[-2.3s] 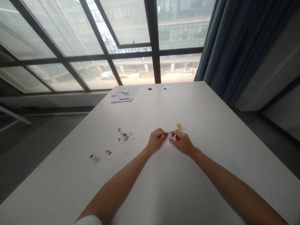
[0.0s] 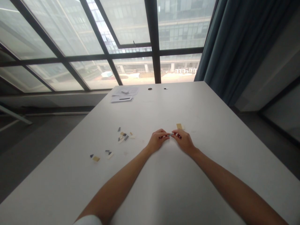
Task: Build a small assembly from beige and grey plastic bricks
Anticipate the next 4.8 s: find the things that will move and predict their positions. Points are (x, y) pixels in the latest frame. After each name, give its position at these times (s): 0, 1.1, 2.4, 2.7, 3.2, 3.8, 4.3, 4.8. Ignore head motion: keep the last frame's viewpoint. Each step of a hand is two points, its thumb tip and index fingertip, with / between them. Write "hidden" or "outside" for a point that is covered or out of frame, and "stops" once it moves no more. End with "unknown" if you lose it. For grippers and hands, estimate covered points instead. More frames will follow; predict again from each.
small grey brick: (171, 134) (169, 135) (176, 126) (187, 121) (186, 126) stops
right hand: (172, 135)/(172, 134) (171, 138)/(171, 139) (176, 128)/(176, 124) (187, 123)/(187, 119) (186, 127)/(186, 125) stops

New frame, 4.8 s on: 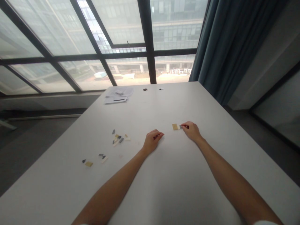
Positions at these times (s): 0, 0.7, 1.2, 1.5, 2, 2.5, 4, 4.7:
right hand: (182, 126)/(181, 126) (182, 126)/(180, 126) (183, 126)/(181, 126) (183, 126)/(181, 127) (183, 128)/(181, 127) (182, 128)/(181, 127) (184, 125)/(182, 127) (188, 123)/(185, 124)

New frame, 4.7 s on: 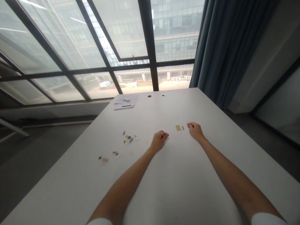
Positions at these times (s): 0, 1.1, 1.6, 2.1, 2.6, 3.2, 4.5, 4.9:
narrow pale beige brick: (137, 139) (137, 139) (137, 139) (137, 139) (137, 139) (137, 139) (138, 141) (146, 144)
left hand: (168, 134)/(169, 137) (164, 150)/(166, 151) (162, 151)/(165, 151) (162, 155)/(165, 156) (162, 155)/(164, 156) (162, 153)/(164, 154) (137, 142)/(137, 137) (144, 143)/(144, 144)
right hand: (190, 124)/(187, 125) (172, 143)/(169, 145) (172, 143)/(169, 145) (172, 146)/(169, 147) stops

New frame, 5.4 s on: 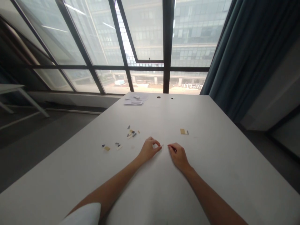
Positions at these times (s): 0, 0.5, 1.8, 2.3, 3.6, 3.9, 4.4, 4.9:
narrow pale beige brick: (163, 146) (169, 147) (184, 141) stops
left hand: (161, 147)/(160, 147) (167, 147)/(167, 145) (181, 145)/(183, 139) (182, 145)/(183, 139) (182, 142)/(180, 137) (182, 141)/(179, 137) (180, 139)/(178, 137) (180, 138)/(178, 138)
right hand: (170, 146)/(167, 147) (172, 144)/(169, 148) (185, 139)/(184, 142) (185, 139)/(184, 142) (184, 140)/(182, 139) (184, 140)/(182, 139) (184, 140)/(184, 142) (185, 139)/(185, 141)

